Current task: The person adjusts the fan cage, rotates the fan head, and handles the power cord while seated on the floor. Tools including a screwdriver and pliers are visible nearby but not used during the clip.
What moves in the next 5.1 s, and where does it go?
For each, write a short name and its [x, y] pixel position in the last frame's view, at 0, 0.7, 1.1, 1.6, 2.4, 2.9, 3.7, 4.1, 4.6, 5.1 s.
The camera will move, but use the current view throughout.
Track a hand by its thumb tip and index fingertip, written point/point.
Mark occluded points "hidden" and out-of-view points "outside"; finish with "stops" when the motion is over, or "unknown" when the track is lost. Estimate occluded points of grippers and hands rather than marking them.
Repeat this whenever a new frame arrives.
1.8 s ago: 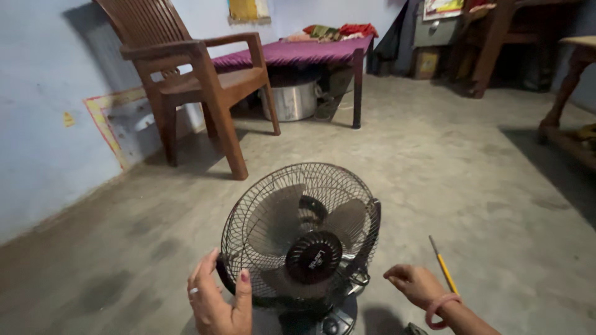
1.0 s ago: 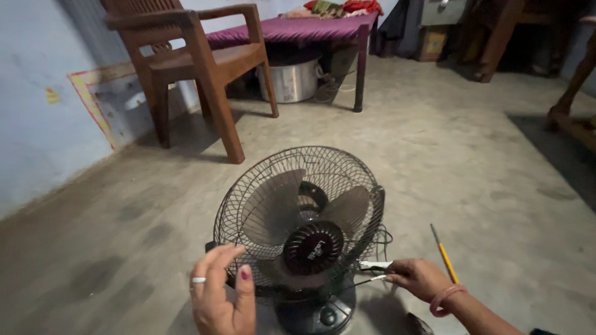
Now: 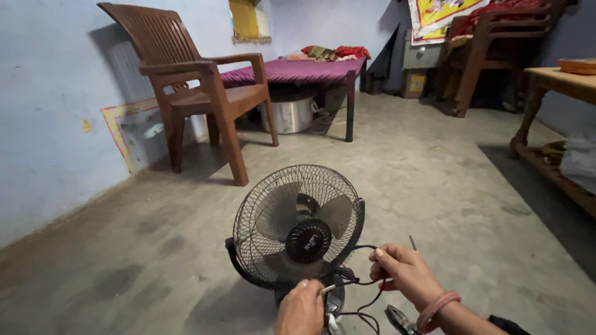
black power cord with white wrap: [361, 284] [384, 239] [391, 205] [387, 199] [272, 229] [283, 210] [357, 235] [262, 110] [176, 34] [172, 72]
left hand: [321, 297]/[319, 286] [317, 300]/[311, 296] [348, 284]/[337, 273] [406, 266]/[384, 231] [155, 181]/[175, 182] [103, 200]/[119, 210] [288, 180]/[304, 184] [218, 112]/[236, 119] [84, 48]/[94, 38] [19, 76]/[22, 83]
right hand: [378, 251]/[372, 262] [424, 215]/[420, 217] [411, 192]/[411, 196] [378, 169]/[358, 161] [389, 281]/[380, 277] [408, 175]/[384, 166] [284, 168]/[275, 150] [285, 140]/[279, 101] [334, 179]/[325, 188] [433, 111]/[427, 120]

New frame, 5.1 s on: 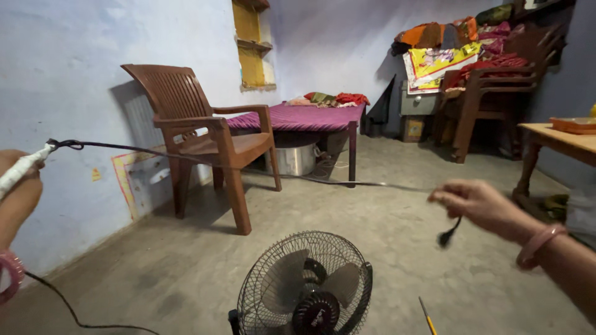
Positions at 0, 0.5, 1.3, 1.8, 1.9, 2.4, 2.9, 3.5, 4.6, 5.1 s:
black power cord with white wrap: [186, 159] [287, 169] [525, 290] outside outside outside outside [524, 303] outside outside
left hand: [37, 160]/[39, 164] [186, 157]/[174, 155] [518, 186]/[506, 196] [552, 261]/[542, 265] [536, 266]/[526, 269] [526, 307]/[518, 305] [531, 321]/[526, 314] outside outside outside
right hand: [436, 196]/[430, 202] [507, 165]/[499, 178] outside outside outside outside [579, 302]/[572, 314] [528, 314]/[514, 318] outside outside

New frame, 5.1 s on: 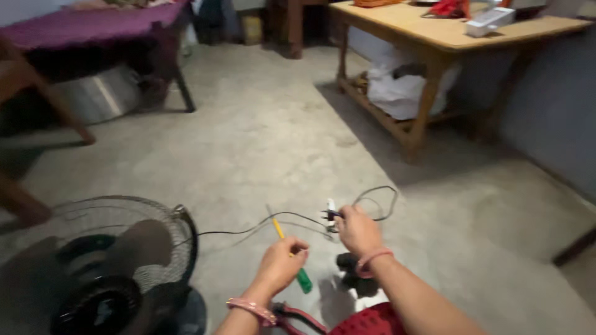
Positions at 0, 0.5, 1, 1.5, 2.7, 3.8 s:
black table fan: [98, 274] [98, 274] [98, 274] [98, 274] [86, 298] [85, 296]
black power cord with white wrap: [331, 221] [339, 224] [340, 225] [351, 215] [326, 238] [326, 238]
left hand: [306, 253]/[305, 248] [301, 252]/[302, 245] [280, 269]/[280, 263] [261, 285]/[262, 278] outside outside
right hand: [337, 219]/[342, 217] [350, 218]/[351, 215] [375, 233]/[374, 225] [341, 241]/[340, 230] [197, 196]/[193, 208] [202, 192]/[192, 206]

